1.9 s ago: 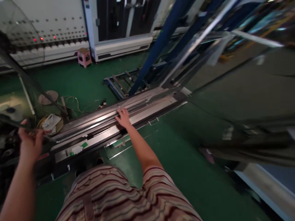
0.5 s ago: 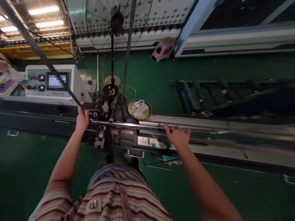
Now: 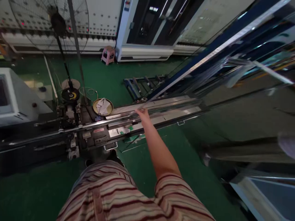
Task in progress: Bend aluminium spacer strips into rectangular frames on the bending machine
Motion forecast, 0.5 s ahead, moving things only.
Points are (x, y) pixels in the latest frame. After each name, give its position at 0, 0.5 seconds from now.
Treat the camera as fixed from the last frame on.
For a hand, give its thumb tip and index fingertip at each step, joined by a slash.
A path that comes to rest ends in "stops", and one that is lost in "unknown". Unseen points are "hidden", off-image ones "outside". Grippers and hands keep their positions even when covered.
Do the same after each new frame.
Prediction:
rectangular aluminium spacer frame: (99, 123) (60, 136)
right hand: (135, 110)/(139, 109) (104, 118)/(102, 120)

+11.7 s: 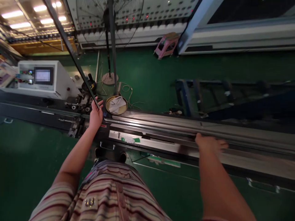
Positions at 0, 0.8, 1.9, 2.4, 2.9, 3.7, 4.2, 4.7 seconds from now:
rectangular aluminium spacer frame: (159, 129) (104, 117) (116, 121) (66, 118) (30, 115) (47, 179) outside outside
right hand: (196, 133)/(209, 136) (125, 118)/(127, 125) (133, 105)/(135, 111) unknown

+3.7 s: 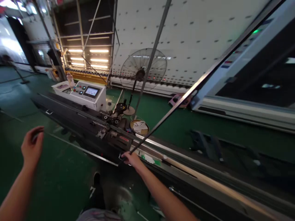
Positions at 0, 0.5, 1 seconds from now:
rectangular aluminium spacer frame: (90, 152) (68, 134) (59, 160)
left hand: (45, 134)/(41, 128) (6, 142)/(26, 141) (13, 160)/(11, 152)
right hand: (125, 155)/(123, 157) (134, 212)/(135, 218) (134, 195)/(133, 184)

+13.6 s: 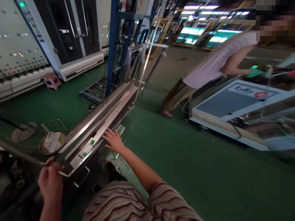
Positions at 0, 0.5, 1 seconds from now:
rectangular aluminium spacer frame: (106, 136) (104, 115) (108, 110)
left hand: (57, 162)/(57, 162) (51, 150)/(38, 144) unknown
right hand: (105, 146)/(102, 137) (96, 127)/(96, 126) (103, 116)/(102, 113)

